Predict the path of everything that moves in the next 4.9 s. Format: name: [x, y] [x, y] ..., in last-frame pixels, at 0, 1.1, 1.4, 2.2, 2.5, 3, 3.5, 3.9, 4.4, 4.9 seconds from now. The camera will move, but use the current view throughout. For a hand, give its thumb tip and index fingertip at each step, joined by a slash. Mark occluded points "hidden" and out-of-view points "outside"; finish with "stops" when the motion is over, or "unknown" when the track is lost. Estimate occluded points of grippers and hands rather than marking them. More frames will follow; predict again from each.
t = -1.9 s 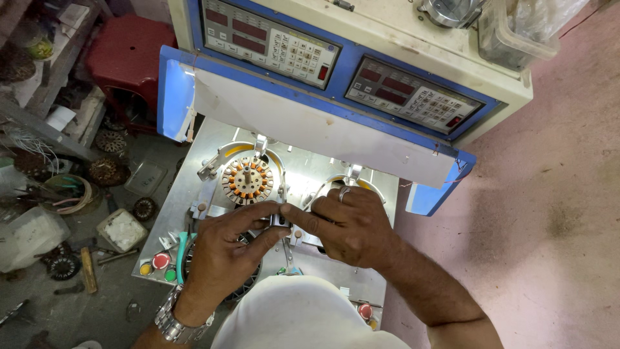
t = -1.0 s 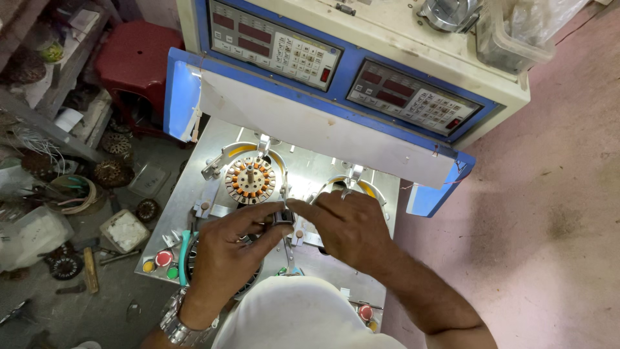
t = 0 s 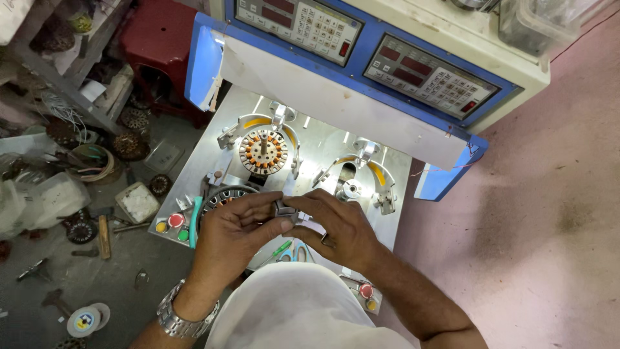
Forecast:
small slotted metal block: [286, 209] [283, 215] [276, 204] [280, 189] [278, 185] [284, 189] [293, 186] [280, 153] [269, 130] [270, 132]
black stator with copper coils and shaft: [231, 218] [230, 224] [233, 220] [239, 211] [241, 207] [244, 210] [249, 211] [239, 181] [229, 166] [229, 167]
hex key with ring handle: [324, 236] hidden hidden [318, 195] [319, 191] [324, 192] [334, 189] [333, 152] [317, 120] [318, 121]
left hand: [286, 225]/[281, 195] [260, 253]/[224, 201] [255, 249]/[225, 198] [260, 241]/[233, 194] [263, 239]/[236, 187] [269, 247]/[240, 195] [277, 248]/[246, 193] [267, 213]/[234, 152] [247, 189]/[225, 132] [245, 187]/[224, 132]
right hand: [288, 236]/[289, 200] [283, 230]/[281, 205] [279, 218]/[275, 195] [288, 205]/[282, 177] [289, 200]/[282, 173] [294, 205]/[286, 173] [301, 203]/[295, 170] [292, 167]/[279, 136] [276, 145]/[266, 115] [276, 147]/[265, 116]

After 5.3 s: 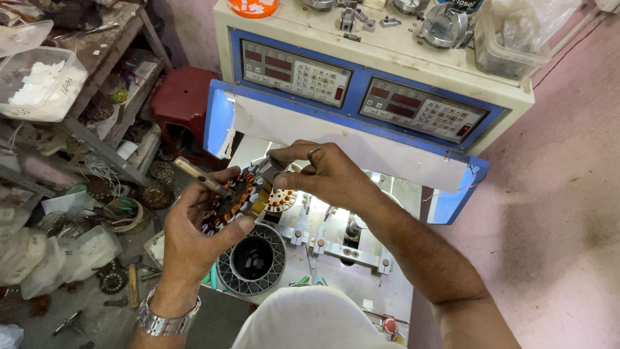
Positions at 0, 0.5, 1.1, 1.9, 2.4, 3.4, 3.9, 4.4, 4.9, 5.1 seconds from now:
small slotted metal block: [270, 170] [270, 170] [268, 169] [310, 208] [326, 242] [308, 256] stops
black stator with copper coils and shaft: [233, 202] [234, 204] [232, 202] [247, 255] [253, 265] [248, 252] stops
hex key with ring handle: [313, 157] [313, 158] [312, 156] hidden hidden [335, 256] [327, 255] stops
left hand: [250, 222]/[231, 174] [249, 222]/[232, 174] [249, 221]/[231, 174] [265, 272]/[240, 235] [269, 293]/[245, 247] [312, 270]/[310, 243] [317, 267]/[313, 239] [316, 263]/[311, 238] stops
right hand: [278, 183]/[269, 158] [276, 184]/[268, 158] [275, 183]/[268, 158] [327, 210]/[308, 192] [341, 246]/[325, 220] [336, 257]/[337, 236] [343, 263]/[328, 249] [333, 259]/[326, 244] [321, 267]/[317, 251] [321, 262]/[317, 254]

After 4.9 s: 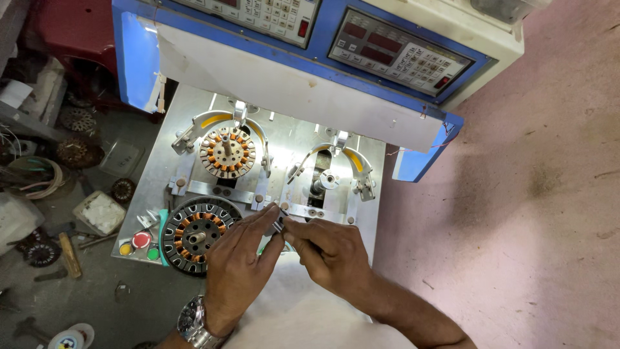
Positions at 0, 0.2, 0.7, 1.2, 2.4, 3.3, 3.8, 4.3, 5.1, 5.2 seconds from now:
small slotted metal block: [277, 225] [277, 226] [271, 240] [289, 249] [293, 212] [294, 200] [291, 199] [289, 187] [276, 163] [277, 164]
hex key with ring handle: [295, 227] [295, 228] [299, 239] hidden [317, 207] [319, 190] [317, 174] [329, 159] outside outside
left hand: [281, 234]/[273, 211] [281, 233]/[273, 209] [277, 245]/[271, 223] [297, 259]/[294, 234] [300, 221]/[296, 201] [301, 211]/[300, 189] [299, 210]/[298, 189] [293, 200]/[291, 179] [277, 170]/[275, 153] [277, 170]/[274, 153]
right hand: [289, 238]/[285, 222] [289, 234]/[284, 224] [291, 243]/[283, 238] [317, 240]/[306, 234] [316, 212]/[311, 194] [312, 195]/[307, 174] [313, 186]/[307, 164] [336, 161]/[334, 139] outside outside

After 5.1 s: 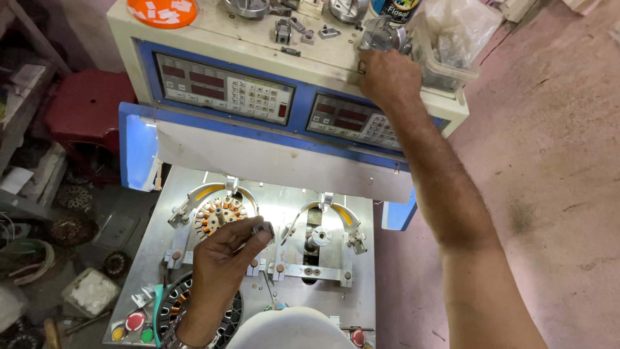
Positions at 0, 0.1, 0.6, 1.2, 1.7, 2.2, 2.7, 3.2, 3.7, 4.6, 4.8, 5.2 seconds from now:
small slotted metal block: [263, 230] [263, 231] [262, 229] [260, 226] [264, 231] [261, 232] [264, 237] [269, 243] [270, 242] [267, 236] [270, 240] [271, 247]
hex key with ring handle: [362, 66] [362, 66] [361, 66] [275, 239] hidden hidden hidden [309, 244] [319, 224] [314, 225] [314, 237] [316, 243]
left hand: [264, 237]/[261, 220] [263, 237]/[261, 220] [259, 231]/[258, 216] [254, 226]/[256, 215] [260, 233]/[261, 219] [255, 233]/[257, 219] [266, 246]/[264, 225] [271, 258]/[264, 225] [274, 258]/[262, 217] [273, 249]/[263, 215] [275, 253]/[271, 225] [274, 259]/[271, 234]
right hand: [361, 78]/[364, 66] [356, 82]/[366, 69] [361, 68]/[364, 64] [282, 239]/[279, 233] [280, 242]/[267, 236] [284, 242]/[266, 236] [277, 247]/[272, 224] [279, 253]/[274, 237] [284, 246]/[278, 233] [283, 239]/[276, 230] [283, 243]/[276, 236] [285, 252]/[277, 244]

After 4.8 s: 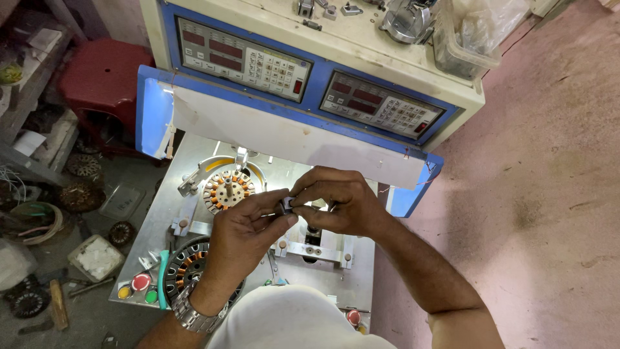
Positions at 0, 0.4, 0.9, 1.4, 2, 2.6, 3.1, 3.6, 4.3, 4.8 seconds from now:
small slotted metal block: [288, 206] [288, 213] [292, 216] [293, 217] [293, 220] stops
hex key with ring handle: [331, 206] [333, 212] [342, 209] [332, 187] [321, 200] [315, 212] [316, 220] [318, 203] [319, 212] [320, 213]
left hand: [292, 220]/[288, 193] [291, 225]/[288, 201] [292, 229]/[290, 208] [293, 231]/[292, 210] stops
right hand: [300, 210]/[295, 202] [301, 218]/[295, 210] [310, 220]/[303, 201] [330, 195]/[323, 176] [324, 207]/[314, 194] [313, 219]/[304, 205] [309, 224]/[309, 220] [301, 223]/[308, 213] [301, 223]/[304, 217] [303, 220]/[308, 212]

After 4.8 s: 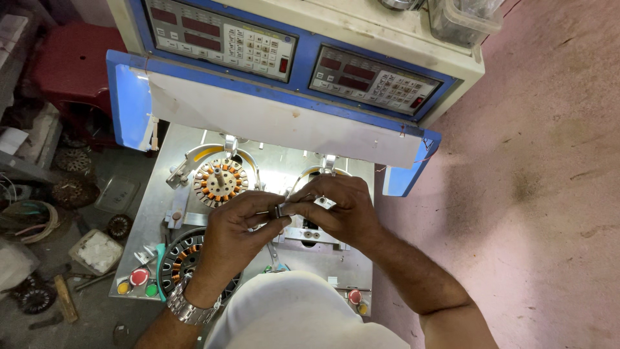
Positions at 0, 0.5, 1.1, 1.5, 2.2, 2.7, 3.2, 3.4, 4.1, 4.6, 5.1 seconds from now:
small slotted metal block: [280, 210] [280, 211] [281, 211] [284, 215] [311, 236] [340, 244] [353, 255] [351, 254] [332, 242] [329, 254] [334, 243]
hex key with ring handle: [310, 201] [302, 204] [304, 204] [310, 199] hidden hidden [394, 254] [391, 259] [367, 255] [355, 254] hidden
left hand: [283, 223]/[283, 202] [285, 222]/[284, 202] [287, 223]/[286, 202] [288, 228]/[287, 206] [306, 251]/[307, 222] [334, 260]/[333, 235] [350, 269]/[345, 247] [348, 267]/[344, 246] [326, 260]/[326, 234] [323, 267]/[322, 242] [328, 262]/[324, 221]
right hand: [292, 209]/[297, 200] [288, 211]/[295, 203] [295, 212]/[292, 204] [295, 217]/[298, 209] [320, 252]/[315, 226] [347, 258]/[343, 235] [362, 265]/[355, 246] [361, 263]/[353, 244] [343, 257]/[340, 234] [341, 267]/[335, 243] [344, 260]/[340, 233]

